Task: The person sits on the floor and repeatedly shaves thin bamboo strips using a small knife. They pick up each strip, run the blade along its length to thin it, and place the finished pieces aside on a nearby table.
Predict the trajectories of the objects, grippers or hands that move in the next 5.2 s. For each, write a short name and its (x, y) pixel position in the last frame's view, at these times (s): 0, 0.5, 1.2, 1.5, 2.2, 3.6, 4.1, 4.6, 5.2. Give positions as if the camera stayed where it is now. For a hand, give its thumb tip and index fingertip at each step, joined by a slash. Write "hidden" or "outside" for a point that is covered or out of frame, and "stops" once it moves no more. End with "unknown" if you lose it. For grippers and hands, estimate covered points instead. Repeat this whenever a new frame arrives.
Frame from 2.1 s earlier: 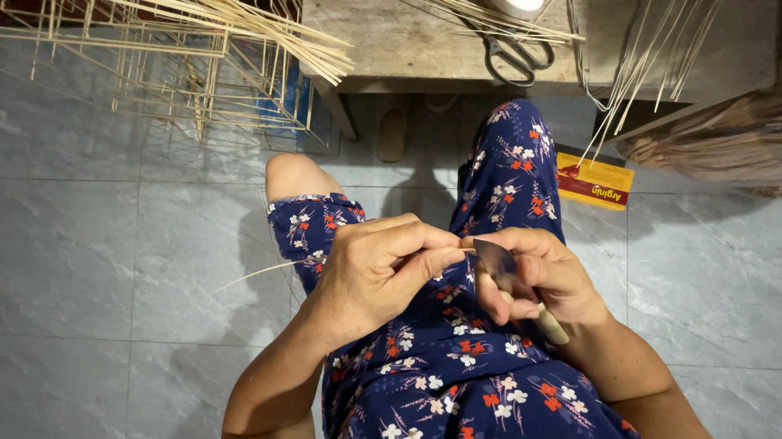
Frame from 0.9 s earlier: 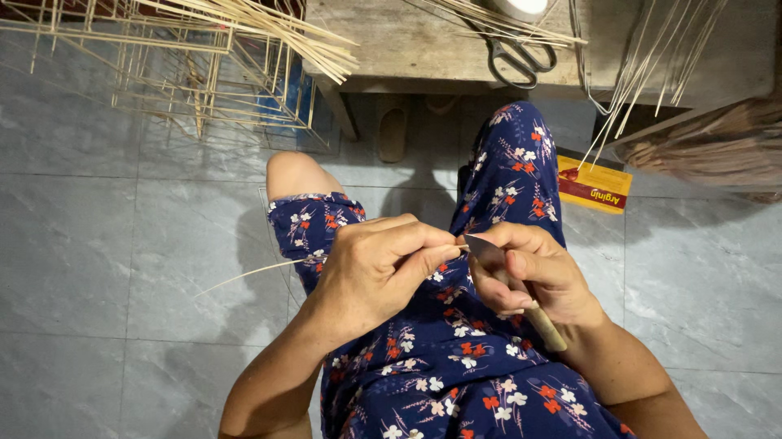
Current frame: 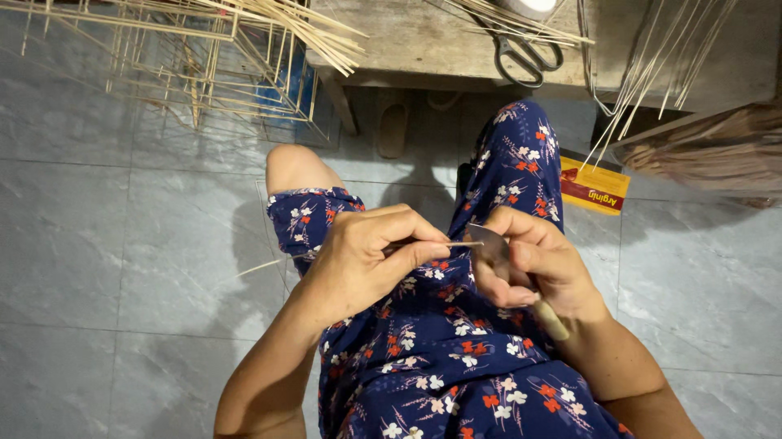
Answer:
small knife with wooden handle: (516, 278) (514, 284) (511, 276) (510, 274) (509, 307) (615, 275) (601, 208) (603, 187) (610, 185)
thin bamboo strip: (342, 248) (358, 236) (358, 221) (357, 220) (361, 241) (409, 341) (397, 307) (400, 285) (422, 155)
thin split bamboo sliver: hidden hidden hidden hidden hidden (517, 327) (481, 227) (478, 175) (495, 129)
left hand: (442, 251)/(440, 243) (447, 256)/(444, 242) (449, 252)/(442, 237) (448, 254)/(443, 238) (446, 294)/(442, 288) (401, 355)/(394, 314) (385, 284)/(378, 259) (378, 230)/(372, 216) (399, 177)/(401, 168)
right hand: (525, 242)/(486, 247) (517, 237)/(483, 261) (513, 229)/(476, 248) (511, 229)/(476, 249) (507, 270)/(481, 292) (645, 237)/(593, 244) (630, 161)/(597, 171) (626, 135)/(597, 142) (632, 136)/(604, 131)

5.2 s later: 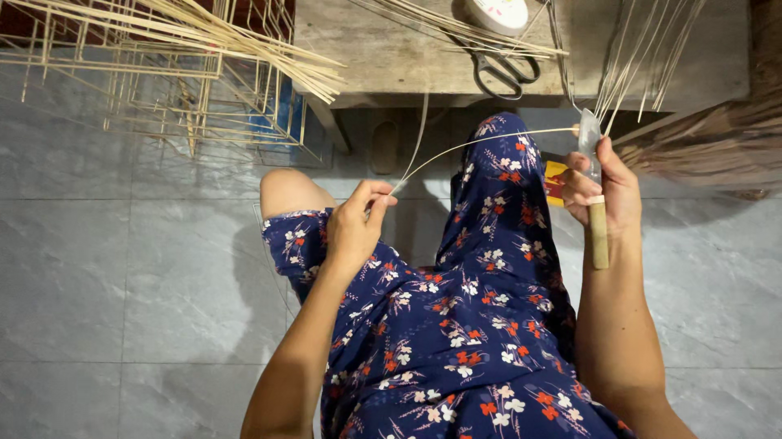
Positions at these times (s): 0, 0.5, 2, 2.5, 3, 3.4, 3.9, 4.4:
small knife with wooden handle: (595, 189) (599, 193) (672, 261) (593, 102) (554, 173) (515, 194) (708, 93) (705, 65)
thin bamboo strip: (407, 171) (422, 165) (420, 131) (412, 179) (426, 176) (494, 156) (727, 42) (709, 27)
thin split bamboo sliver: (477, 141) (492, 151) hidden (631, 38) (624, 48) stops
left hand: (385, 194)/(387, 184) (412, 188)/(422, 185) (421, 203)/(432, 201) (413, 223)/(418, 214) (423, 216)/(431, 211) (487, 211)/(491, 214) (431, 228)/(438, 225) (424, 226)/(430, 223)
right hand: (613, 139)/(585, 137) (619, 148)/(592, 140) (663, 270)/(673, 230) (591, 112)/(602, 84) (546, 163)/(553, 144) (495, 189)/(492, 185) (693, 95)/(687, 101) (695, 64)/(707, 67)

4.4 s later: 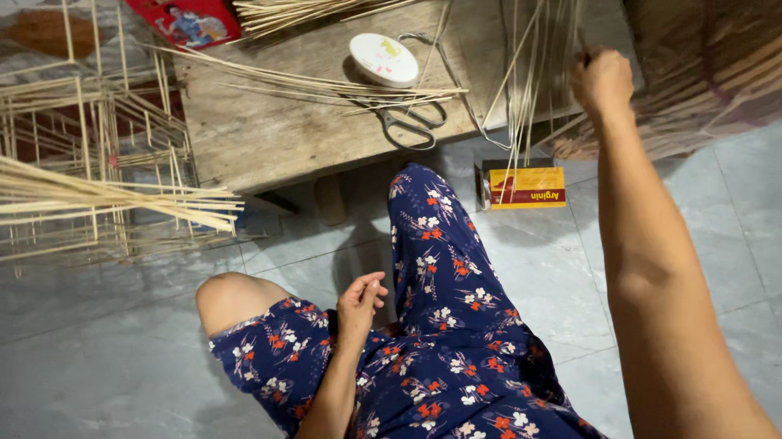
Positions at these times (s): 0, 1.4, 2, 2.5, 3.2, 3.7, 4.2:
small knife with wooden handle: (584, 61) (464, 223) (450, 249) (589, 78) (414, 128) (403, 112) (387, 134)
thin bamboo strip: (577, 27) (392, 204) (378, 215) (585, 33) hidden hidden hidden
left hand: (376, 282)/(382, 275) (389, 264)/(369, 234) (396, 224)/(407, 212) (371, 257)/(378, 250) (366, 257)/(370, 251) stops
right hand: (576, 63)/(587, 62) (458, 239)/(453, 237) (429, 266)/(428, 264) (574, 85)/(583, 89) (380, 123)/(373, 111) (370, 108)/(370, 89) (349, 172)/(346, 170)

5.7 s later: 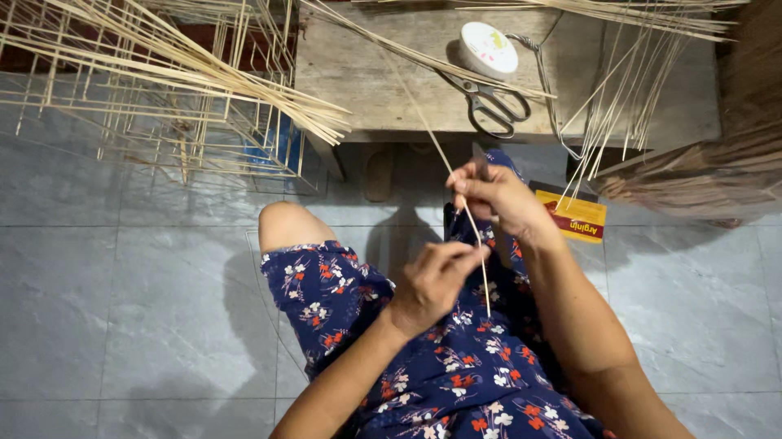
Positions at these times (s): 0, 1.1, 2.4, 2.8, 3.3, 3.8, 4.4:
small knife with wooden handle: (489, 185) (450, 236) (480, 261) (475, 279) (491, 337) (504, 314) (516, 339)
thin bamboo strip: (452, 174) (406, 220) (387, 201) (402, 174) (424, 179) (429, 215) (406, 307)
left hand: (464, 267)/(481, 250) (375, 149)/(377, 124) (426, 242)/(433, 237) (405, 230)/(425, 224) (424, 225)/(444, 221) (441, 291)/(438, 268) (460, 301)/(463, 282)
right hand: (459, 183)/(453, 183) (424, 241)/(426, 252) (451, 255)/(443, 261) (468, 262)/(437, 254) (487, 359)/(465, 295) (500, 328)/(470, 279) (527, 323)/(474, 282)

